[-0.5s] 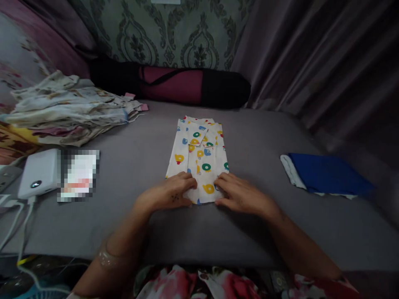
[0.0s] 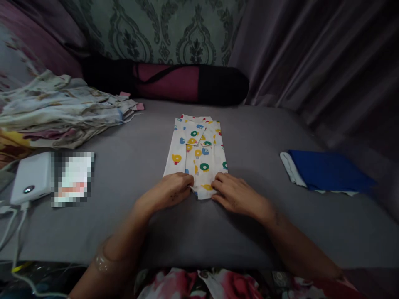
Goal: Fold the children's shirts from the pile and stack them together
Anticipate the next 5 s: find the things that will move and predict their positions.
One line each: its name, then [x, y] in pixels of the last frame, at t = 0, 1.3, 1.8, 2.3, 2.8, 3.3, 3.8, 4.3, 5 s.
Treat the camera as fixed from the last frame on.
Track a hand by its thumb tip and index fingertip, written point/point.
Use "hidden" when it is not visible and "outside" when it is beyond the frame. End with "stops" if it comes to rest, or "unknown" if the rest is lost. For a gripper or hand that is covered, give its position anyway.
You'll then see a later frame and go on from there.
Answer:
white children's shirt with colorful letter print: [196, 156] [197, 147] stops
left hand: [188, 189]/[190, 190] [169, 169]/[169, 171] [173, 165]/[171, 161] [168, 160]/[169, 152] [197, 178]/[199, 164] [189, 171]/[184, 157] [169, 157]/[171, 148] [162, 155]/[165, 148] [159, 154]/[163, 148]
right hand: [213, 197]/[214, 192] [229, 174]/[226, 177] [225, 166]/[224, 162] [226, 165]/[222, 159] [204, 181]/[198, 166] [211, 174]/[210, 159] [201, 171]/[190, 159] [190, 169]/[182, 158] [166, 173]/[161, 160]

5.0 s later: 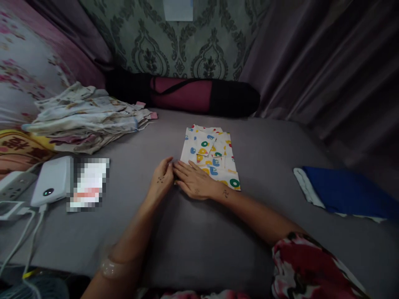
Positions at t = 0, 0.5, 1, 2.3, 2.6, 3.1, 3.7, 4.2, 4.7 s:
white children's shirt with colorful letter print: [208, 159] [209, 158] [208, 158] [210, 160] [210, 155] [210, 155] [213, 176] [212, 166] [209, 158]
left hand: [171, 163]/[175, 158] [180, 168]/[184, 160] [203, 184]/[202, 169] [204, 190]/[205, 183] [203, 181]/[201, 181] [177, 177]/[190, 169] [170, 201]/[185, 195] [187, 159]/[187, 158] [187, 146]/[188, 148]
right hand: [177, 183]/[173, 169] [197, 177]/[193, 162] [206, 186]/[202, 171] [210, 189]/[208, 172] [217, 185]/[211, 171] [238, 178]/[223, 169] [251, 203]/[238, 209] [238, 167]/[232, 168] [233, 150]/[231, 152]

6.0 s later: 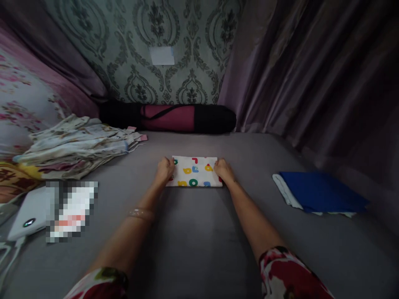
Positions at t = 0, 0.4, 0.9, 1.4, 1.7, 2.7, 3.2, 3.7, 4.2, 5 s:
left hand: [173, 159]/[170, 162] [191, 166]/[191, 159] [191, 166]/[186, 158] [180, 164]/[175, 159] [178, 163]/[175, 158] [193, 166]/[192, 160] [193, 165]/[191, 158] [189, 164]/[182, 158] [183, 164]/[177, 159] [188, 165]/[184, 160]
right hand: [218, 163]/[219, 164] [194, 167]/[193, 158] [198, 166]/[201, 159] [209, 165]/[213, 159] [204, 164]/[209, 157] [196, 169]/[196, 159] [198, 166]/[200, 158] [203, 165]/[207, 157] unknown

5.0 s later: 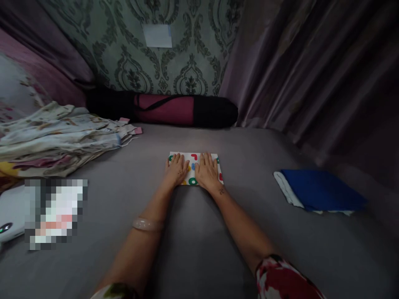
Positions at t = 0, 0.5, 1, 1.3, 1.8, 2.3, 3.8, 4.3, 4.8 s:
white children's shirt with colorful letter print: [194, 169] [193, 169] [194, 169] [194, 168] [192, 169] [192, 169] [205, 137] [197, 173] [195, 172]
left hand: [187, 161]/[182, 155] [174, 152]/[176, 152] [179, 154]/[179, 152] [186, 161]/[185, 155] [180, 155]/[182, 151] [181, 157]/[180, 154] [179, 137]/[184, 134] [178, 164]/[181, 162] [193, 165]/[194, 157]
right hand: [196, 164]/[200, 154] [183, 170]/[186, 158] [185, 167]/[187, 157] [188, 167]/[191, 157] [209, 158]/[208, 154] [210, 159]/[208, 154] [231, 147]/[226, 143] [218, 158]/[213, 156] [196, 167]/[196, 156]

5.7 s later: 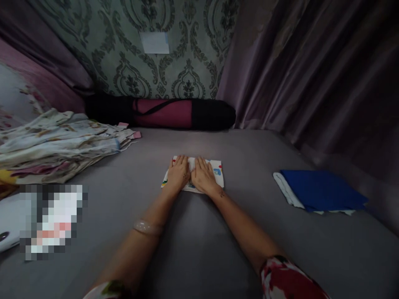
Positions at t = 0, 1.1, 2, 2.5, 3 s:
left hand: [188, 166]/[188, 158] [187, 167]/[182, 160] [166, 161]/[170, 159] stops
right hand: [194, 170]/[196, 159] [204, 168]/[210, 159] [192, 168]/[196, 159] [186, 166]/[191, 157] [176, 166]/[183, 157]

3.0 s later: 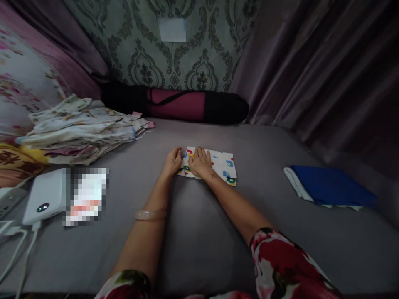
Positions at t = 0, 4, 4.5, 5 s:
white children's shirt with colorful letter print: [208, 165] [341, 182] [333, 185] [334, 187]
left hand: [180, 151]/[184, 149] [317, 178]/[315, 173] [315, 190]/[304, 170] [315, 197]/[310, 185]
right hand: [191, 156]/[196, 149] [367, 183]/[360, 177] [367, 190]/[362, 184] [333, 175]/[334, 173]

